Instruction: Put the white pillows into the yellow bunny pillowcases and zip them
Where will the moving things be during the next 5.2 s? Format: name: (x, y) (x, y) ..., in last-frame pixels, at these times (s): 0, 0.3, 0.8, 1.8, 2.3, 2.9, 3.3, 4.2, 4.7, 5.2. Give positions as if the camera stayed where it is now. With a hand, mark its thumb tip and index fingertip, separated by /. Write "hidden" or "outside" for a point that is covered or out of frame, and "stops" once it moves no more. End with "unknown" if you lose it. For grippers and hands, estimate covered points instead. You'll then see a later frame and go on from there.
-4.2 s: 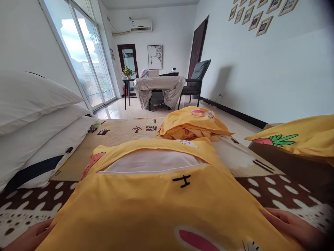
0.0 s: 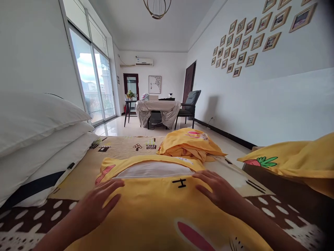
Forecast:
yellow bunny pillowcase: (157, 206) (155, 208) (154, 199) (135, 201) (133, 202) (136, 201) (135, 199) stops
white pillow: (156, 170) (155, 180) (156, 182) (154, 171) (153, 171) (154, 171) (154, 169) hidden hidden (157, 166)
left hand: (128, 192)/(131, 184) (156, 183)/(153, 186) (137, 183)/(134, 193) (110, 171)/(112, 175) (106, 180)/(110, 181) (104, 179)/(110, 181) (107, 180)/(110, 180) (103, 178)/(102, 181) (114, 175)/(117, 179) (115, 170)/(118, 173)
right hand: (198, 185)/(194, 180) (162, 181)/(165, 187) (181, 182)/(190, 194) (122, 183)/(122, 188) (119, 179)/(117, 180) (116, 181)/(117, 183) (112, 179)/(113, 181) (119, 172)/(123, 174) (125, 172)/(120, 175) (123, 171)/(121, 174)

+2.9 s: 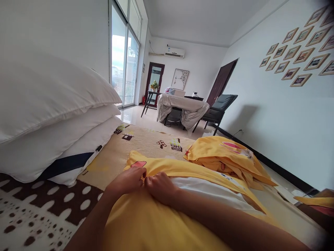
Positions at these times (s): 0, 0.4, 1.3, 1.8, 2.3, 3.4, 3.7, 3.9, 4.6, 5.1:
yellow bunny pillowcase: (170, 215) (171, 214) (171, 213) (172, 212) (172, 213) (172, 214) (172, 214) (172, 213) (174, 210) (177, 210)
white pillow: (204, 188) (206, 188) hidden hidden (214, 185) (220, 196) (223, 197) (226, 198) (243, 201) (257, 206)
left hand: (139, 178)/(144, 181) (143, 181)/(145, 181) (141, 178)/(139, 181) (155, 179)/(158, 185) (153, 171)/(156, 176) (154, 165)/(153, 173) stops
right hand: (151, 184)/(150, 185) (150, 182)/(149, 183) (162, 178)/(165, 180) (169, 180)/(162, 182) (164, 176)/(160, 178) (169, 178)/(169, 182) (175, 177)/(175, 183) (179, 178)/(179, 184) (199, 181)/(201, 188) (208, 182)/(209, 189)

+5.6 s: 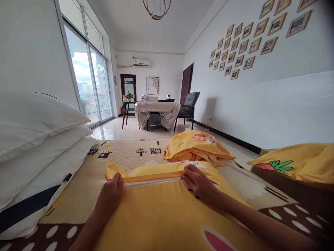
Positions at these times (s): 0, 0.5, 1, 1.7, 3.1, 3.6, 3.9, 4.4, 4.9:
yellow bunny pillowcase: (157, 209) (172, 199) (198, 210) (200, 220) (200, 223) (192, 218) (183, 214) (181, 212) (182, 223)
left hand: (121, 177)/(121, 184) (121, 180)/(121, 186) (200, 177)/(199, 177) (203, 175)/(200, 177) (206, 182)/(205, 187) (148, 187)/(146, 192) (124, 199)/(120, 209) (122, 202)/(121, 212) (144, 179)/(148, 173)
right hand: (184, 175)/(186, 181) (204, 177)/(205, 181) (212, 177)/(212, 184) (222, 184)/(225, 187) (224, 186)/(220, 186) (223, 189)/(221, 190) (224, 191)/(223, 194) (216, 205)/(201, 182) (198, 177)/(192, 169)

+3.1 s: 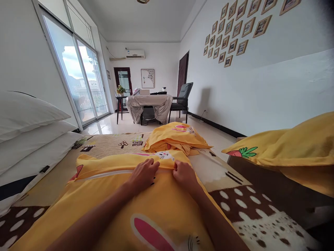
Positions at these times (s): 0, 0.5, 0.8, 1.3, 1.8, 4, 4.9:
yellow bunny pillowcase: (144, 201) (137, 197) (133, 195) (131, 193) (125, 201) (132, 181) (129, 190)
left hand: (156, 168)/(156, 172) (103, 173)/(102, 178) (84, 184)/(79, 192) (83, 187)/(82, 195) (96, 166)/(106, 161) (72, 163)/(72, 167) (58, 200)/(55, 212)
right hand: (177, 171)/(174, 171) (174, 173)/(172, 174) (174, 175)/(173, 177) (156, 186)/(154, 167) (146, 163)/(148, 156) (191, 157)/(194, 163) (199, 181)/(206, 194)

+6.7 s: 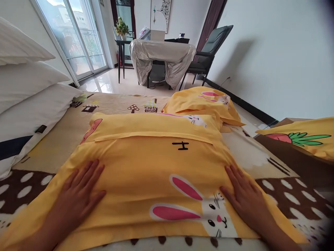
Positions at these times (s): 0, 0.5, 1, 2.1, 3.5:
yellow bunny pillowcase: (150, 174) (149, 174) (153, 171) (154, 163) (153, 169)
left hand: (102, 191)/(103, 167) (76, 233)/(96, 211) (148, 200)/(155, 191) (149, 207)/(157, 204) (145, 200)/(147, 204)
right hand: (223, 187)/(225, 168) (235, 213)/(225, 200) (178, 195)/(171, 190) (196, 202)/(185, 200) (181, 195)/(173, 196)

